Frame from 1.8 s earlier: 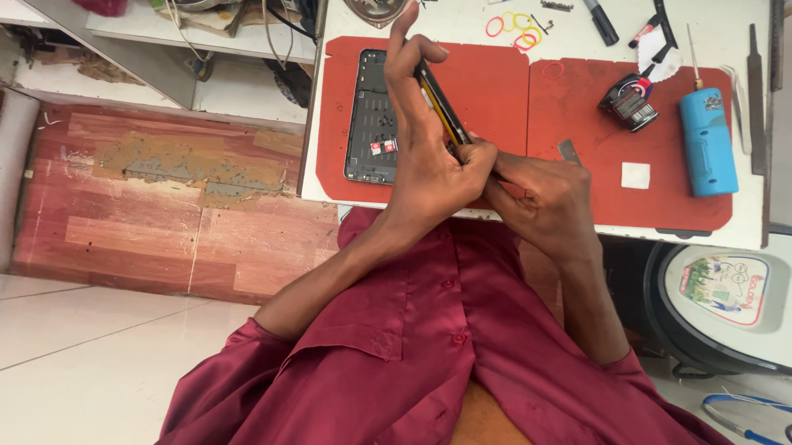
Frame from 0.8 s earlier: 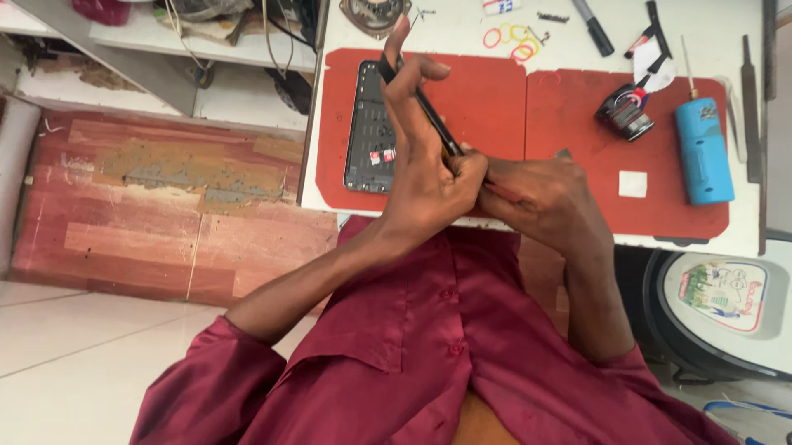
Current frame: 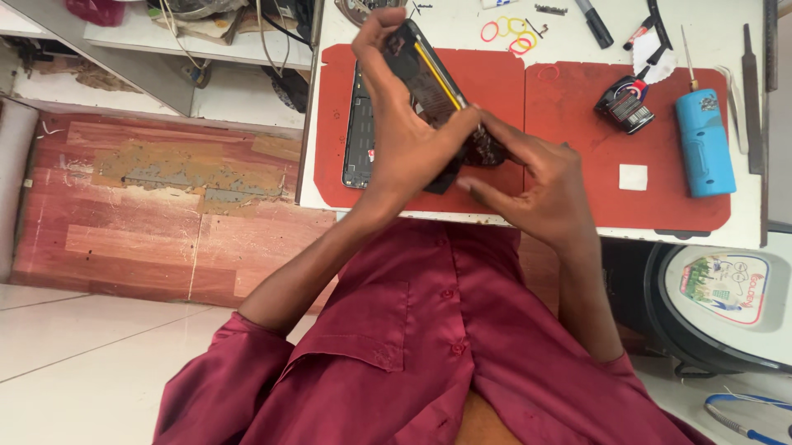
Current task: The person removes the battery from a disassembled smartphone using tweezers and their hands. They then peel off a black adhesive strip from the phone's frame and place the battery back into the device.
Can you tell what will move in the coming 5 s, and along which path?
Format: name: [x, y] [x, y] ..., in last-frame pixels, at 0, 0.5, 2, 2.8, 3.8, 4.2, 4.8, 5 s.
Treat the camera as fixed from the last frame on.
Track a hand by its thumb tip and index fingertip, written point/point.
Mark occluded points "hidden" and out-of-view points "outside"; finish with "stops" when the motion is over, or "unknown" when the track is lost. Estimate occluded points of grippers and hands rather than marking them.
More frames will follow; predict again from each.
opened smartphone with yellow-edged battery: [439, 96] [503, 100] [551, 140] [491, 143] [477, 133] stops
small dark flat pry blade: hidden hidden hidden [553, 152] [521, 130] [517, 125] [514, 125] [511, 126]
left hand: [471, 99]/[390, 16] [495, 121]/[424, 19] [582, 105]/[568, 49] [470, 56]/[536, 90] [431, 61]/[489, 41] [438, 70]/[485, 54] [445, 84]/[489, 69] [455, 88]/[495, 72]
right hand: [466, 181]/[485, 115] [549, 149]/[561, 93] [603, 82]/[597, 66] [550, 164]/[570, 163] [527, 139]/[533, 123] [518, 137]/[530, 124] [514, 131]/[522, 121] [514, 146]/[523, 135]

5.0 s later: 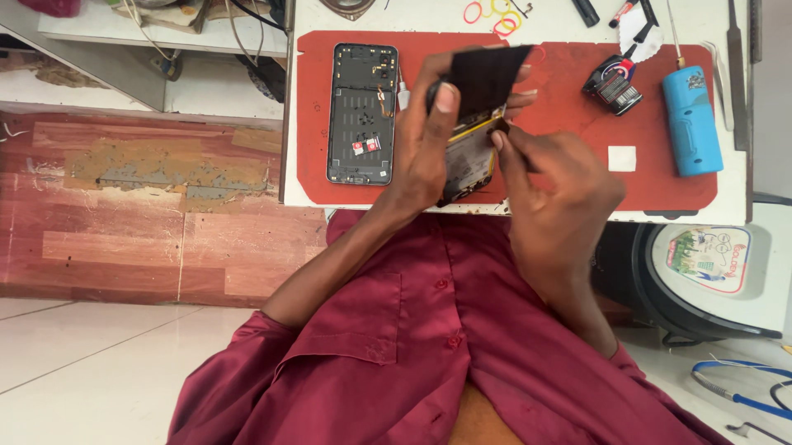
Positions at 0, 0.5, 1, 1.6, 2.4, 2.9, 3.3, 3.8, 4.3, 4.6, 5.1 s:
opened smartphone with yellow-edged battery: [470, 132] [477, 136] [483, 138] [485, 135] [501, 149] [522, 95] [508, 96] [494, 100] [480, 101] [465, 99] [460, 93]
left hand: [441, 91]/[482, 71] [444, 100]/[479, 79] [461, 112]/[503, 90] [449, 107]/[493, 80] [479, 132]/[524, 108] [544, 139]/[491, 17] [519, 116]/[467, 14] [513, 113]/[453, 19] [492, 125]/[448, 33] [486, 130]/[438, 43] [481, 138]/[425, 19]
right hand: [504, 147]/[512, 135] [509, 128]/[502, 123] [526, 142]/[540, 117] [515, 142]/[519, 115] [519, 154]/[516, 142] [558, 104]/[548, 92] [532, 120]/[533, 96] [521, 127]/[526, 88] [496, 143]/[508, 105] [476, 163]/[487, 140] [476, 177]/[485, 171]

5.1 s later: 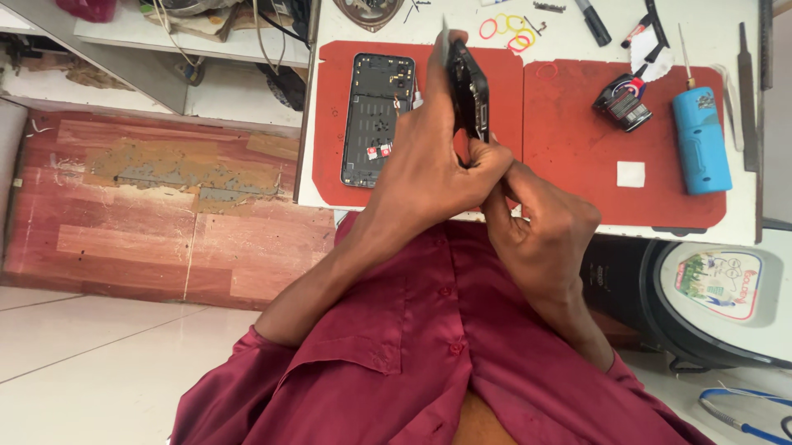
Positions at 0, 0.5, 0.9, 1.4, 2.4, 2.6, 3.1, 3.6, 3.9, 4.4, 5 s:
opened smartphone with yellow-edged battery: [471, 99] [479, 99] [478, 106] [507, 106] [471, 107] [473, 108] [468, 112] [466, 123] [472, 122] [493, 110] [501, 111]
small dark flat pry blade: hidden hidden hidden [541, 136] [520, 142] [525, 141] [522, 140] [520, 153] [521, 153] [527, 162] [535, 175]
left hand: [491, 143]/[440, 27] [500, 146]/[453, 29] [501, 132]/[456, 40] [555, 93]/[478, 69] [509, 64]/[448, 69] [509, 76]/[447, 85] [511, 85]/[440, 85] [520, 91]/[450, 89] [531, 94]/[458, 84] [535, 140]/[439, 24] [534, 157]/[483, 66]
right hand: [485, 181]/[494, 175] [490, 172]/[502, 159] [502, 167]/[518, 169] [537, 142]/[550, 142] [525, 144]/[524, 132] [534, 148]/[538, 129] [523, 137]/[533, 130] [533, 158]/[521, 144] [531, 161]/[520, 151] [537, 150]/[534, 137] [672, 98]/[677, 92]

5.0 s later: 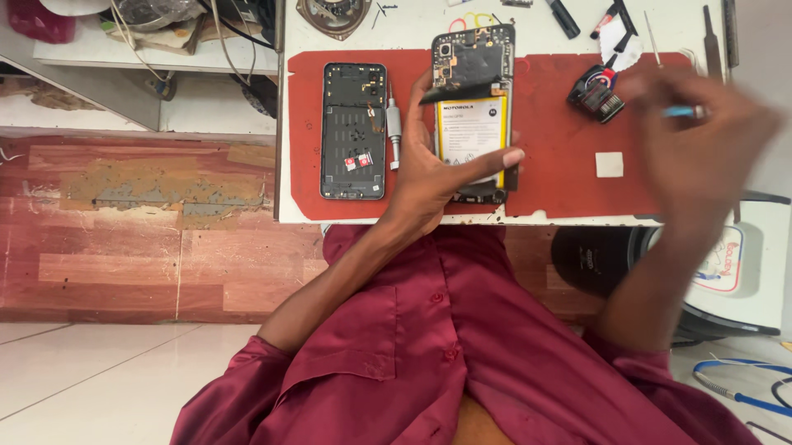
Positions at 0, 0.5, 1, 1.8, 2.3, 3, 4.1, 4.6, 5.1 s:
opened smartphone with yellow-edged battery: [473, 115] [457, 119] [455, 125] [455, 118] [472, 120] [480, 122] [446, 103] [472, 148] [481, 137]
small dark flat pry blade: [511, 177] [495, 188] [495, 192] [499, 180] [507, 182] hidden [543, 131] [541, 118] hidden
curved metal tweezers: [689, 104] [689, 104] [640, 114] [575, 126] [580, 122] [590, 136] [540, 53] [561, 134] [533, 137]
left hand: [508, 160]/[452, 70] [505, 172]/[484, 119] [509, 170]/[476, 108] [513, 163]/[467, 101] [523, 165]/[471, 88] [530, 165]/[477, 90] [482, 114]/[444, 76] [457, 97]/[488, 100] [446, 76]/[519, 98]
right hand: [640, 91]/[644, 84] [698, 93]/[706, 80] [724, 75]/[749, 55] [576, 121]/[602, 110] [573, 119]/[591, 107] [564, 130]/[589, 138] [553, 134]/[557, 133] [643, 107]/[654, 81] [550, 126]/[540, 126]

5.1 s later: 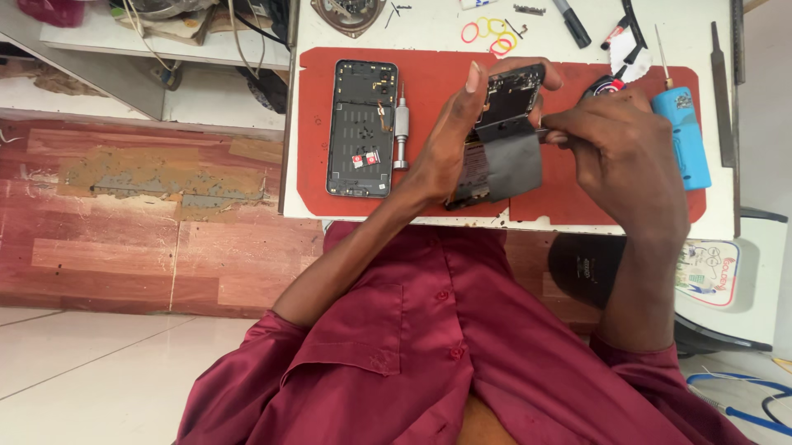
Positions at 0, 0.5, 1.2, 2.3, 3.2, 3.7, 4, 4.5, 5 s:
opened smartphone with yellow-edged battery: [497, 133] [509, 138] [507, 144] [507, 136] [514, 150] [503, 149] [528, 150] [520, 146] [521, 143]
curved metal tweezers: [551, 133] [552, 146] hidden [548, 151] hidden hidden hidden hidden hidden
left hand: [468, 72]/[536, 97] [471, 103]/[545, 113] [486, 119]/[536, 123] [513, 90]/[537, 133] [526, 121]/[551, 150] [527, 122]/[565, 141] [555, 120]/[577, 134] [548, 104]/[572, 124] [540, 102]/[565, 121]
right hand: [564, 127]/[554, 126] [581, 154]/[559, 144] [559, 142]/[539, 134] [563, 138]/[554, 128] [561, 164]/[553, 159] [537, 164]/[535, 147] [507, 173]/[526, 150] [502, 160]/[527, 142] [503, 162]/[527, 157]

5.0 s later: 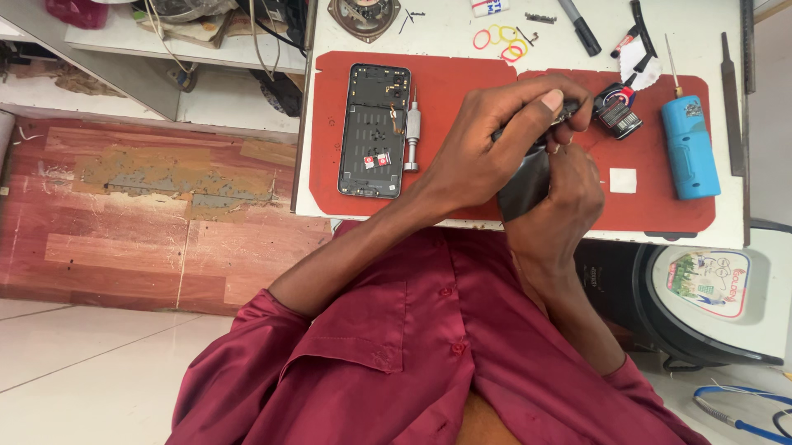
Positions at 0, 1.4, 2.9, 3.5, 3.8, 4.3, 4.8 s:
opened smartphone with yellow-edged battery: [532, 138] [460, 119] [471, 120] [456, 109] [460, 109] [447, 113] [451, 116]
curved metal tweezers: hidden [572, 129] [602, 126] stops
left hand: [553, 97]/[577, 118] [417, 17]/[468, 33] [412, 62]/[479, 76] [476, 115]/[451, 24] [476, 153]/[422, 9] [412, 46]/[445, 28] [411, 52]/[441, 59]
right hand: [513, 159]/[537, 155] [544, 137]/[551, 115] [449, 153]/[507, 89] [445, 162]/[492, 90] [452, 165]/[498, 88] [430, 163]/[481, 80] [432, 160]/[481, 102]

